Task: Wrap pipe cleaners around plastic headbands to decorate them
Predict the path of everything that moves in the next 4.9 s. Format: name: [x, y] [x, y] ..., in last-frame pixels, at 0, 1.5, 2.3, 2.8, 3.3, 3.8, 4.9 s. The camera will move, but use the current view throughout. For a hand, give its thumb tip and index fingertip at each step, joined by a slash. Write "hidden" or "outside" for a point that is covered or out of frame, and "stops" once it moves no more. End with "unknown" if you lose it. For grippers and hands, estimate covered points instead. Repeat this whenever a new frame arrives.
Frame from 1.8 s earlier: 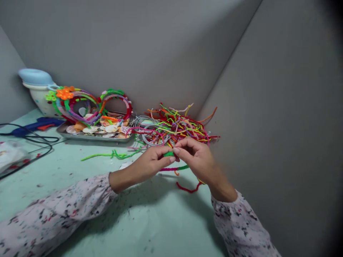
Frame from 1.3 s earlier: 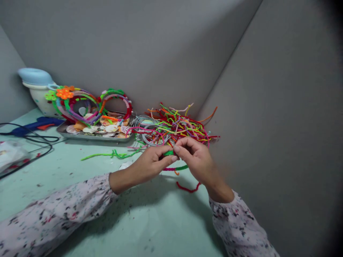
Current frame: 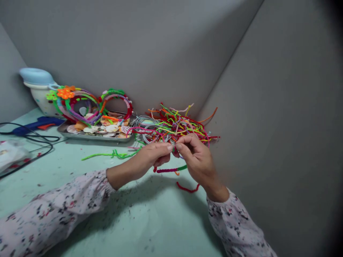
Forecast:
multicolored pipe-cleaner-wrapped headband: [181, 168] [181, 173] [182, 173] [191, 185] [175, 153] [177, 155] [189, 170]
left hand: [173, 146]/[163, 160] [172, 151]/[170, 152] [173, 152]/[168, 158] [174, 150]/[173, 154] [173, 152]/[176, 154] [173, 153]/[175, 154] [179, 158]/[177, 163]
right hand: [179, 144]/[177, 148] [175, 146]/[174, 149] [175, 145]/[175, 148] [180, 148]/[180, 148] [180, 147]/[181, 150] [181, 151]/[179, 149] [190, 156]/[180, 147]

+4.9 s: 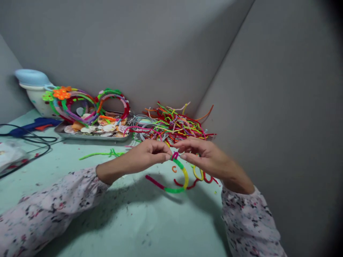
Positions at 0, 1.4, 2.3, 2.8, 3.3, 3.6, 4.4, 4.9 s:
multicolored pipe-cleaner-wrapped headband: [182, 168] [181, 160] [174, 148] [179, 169] [179, 161] [166, 156] [176, 147] [174, 149]
left hand: [173, 156]/[171, 161] [168, 154]/[168, 157] [166, 147]/[163, 153] [167, 144]/[162, 152] [169, 156]/[167, 157] [169, 157]/[165, 158] [159, 145]/[155, 149] [154, 143]/[151, 150]
right hand: [183, 155]/[174, 146] [176, 150]/[174, 151] [172, 151]/[167, 150] [169, 147]/[167, 146] [169, 149]/[170, 154] [171, 150]/[172, 157] [197, 152]/[196, 157] [193, 157]/[189, 154]

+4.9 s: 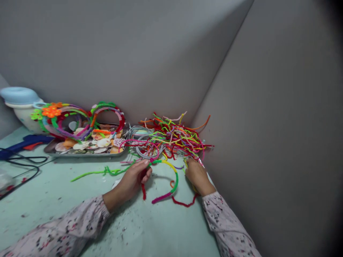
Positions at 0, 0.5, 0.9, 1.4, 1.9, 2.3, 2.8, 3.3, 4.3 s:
multicolored pipe-cleaner-wrapped headband: [171, 166] [169, 165] [170, 166] [168, 164] [168, 167] [159, 174] [158, 174] [156, 178] [156, 173]
short yellow pipe cleaner: hidden [190, 165] [196, 156] [187, 153] [171, 159] [166, 168] [163, 169] [163, 172] [163, 172]
left hand: [150, 161]/[147, 169] [152, 163]/[148, 172] [154, 167]/[151, 170] [155, 166]/[152, 169] [160, 173]/[159, 174] [164, 176]/[164, 176] [163, 176]/[163, 177] [163, 178]/[163, 171] [161, 173]/[161, 174]
right hand: [191, 169]/[187, 165] [187, 168]/[188, 172] [191, 162]/[190, 160] [189, 158]/[187, 161] [178, 166]/[174, 165] [174, 173]/[170, 170] [173, 176]/[167, 172] [170, 178]/[163, 171] [162, 180]/[165, 175]

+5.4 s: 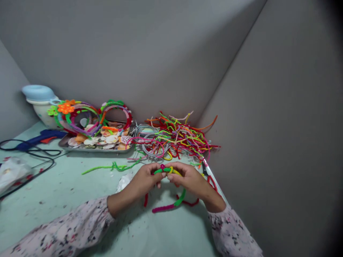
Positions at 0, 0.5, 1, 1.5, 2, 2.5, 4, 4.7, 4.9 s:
right hand: [168, 176]/[163, 167] [171, 175]/[164, 165] [170, 172]/[164, 164] [171, 172]/[167, 164] [173, 172]/[169, 171] stops

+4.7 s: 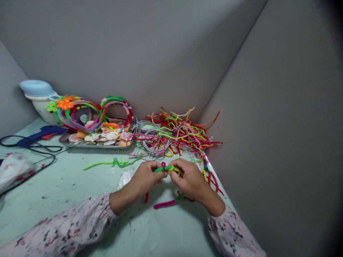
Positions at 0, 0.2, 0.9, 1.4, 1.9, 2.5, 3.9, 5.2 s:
multicolored pipe-cleaner-wrapped headband: [166, 168] [166, 169] [166, 166] [166, 168] [167, 159] [166, 161] [165, 163] [167, 156]
short yellow pipe cleaner: [173, 168] [173, 168] [173, 166] [173, 168] [174, 160] [172, 172] [172, 172] [171, 166]
left hand: [168, 173]/[165, 174] [168, 173]/[165, 175] [165, 171]/[165, 174] [163, 172]/[162, 176] [162, 169]/[162, 158] [166, 168]/[168, 174] [167, 169]/[168, 176] [170, 172]/[170, 176]
right hand: [172, 172]/[168, 169] [173, 172]/[168, 169] [173, 170]/[169, 170] [172, 171]/[169, 173] [175, 164]/[172, 166] [171, 168]/[169, 168] [173, 170]/[169, 168] [172, 163]/[173, 170]

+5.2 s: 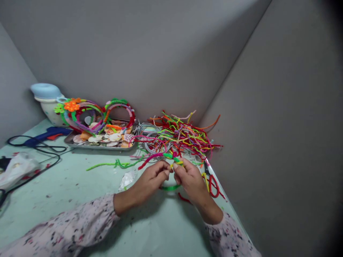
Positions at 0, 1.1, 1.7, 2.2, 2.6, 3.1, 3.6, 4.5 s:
left hand: [172, 173]/[171, 176] [163, 176]/[162, 182] [169, 173]/[173, 179] [169, 173]/[168, 176] [165, 174]/[163, 177] [169, 170]/[170, 174] [169, 172]/[169, 175] [163, 174]/[162, 179]
right hand: [173, 164]/[174, 170] [168, 171]/[170, 177] [174, 166]/[173, 171] [174, 170]/[172, 172] [170, 171]/[168, 173] [174, 164]/[176, 173] [174, 169]/[172, 172] [169, 172]/[169, 175]

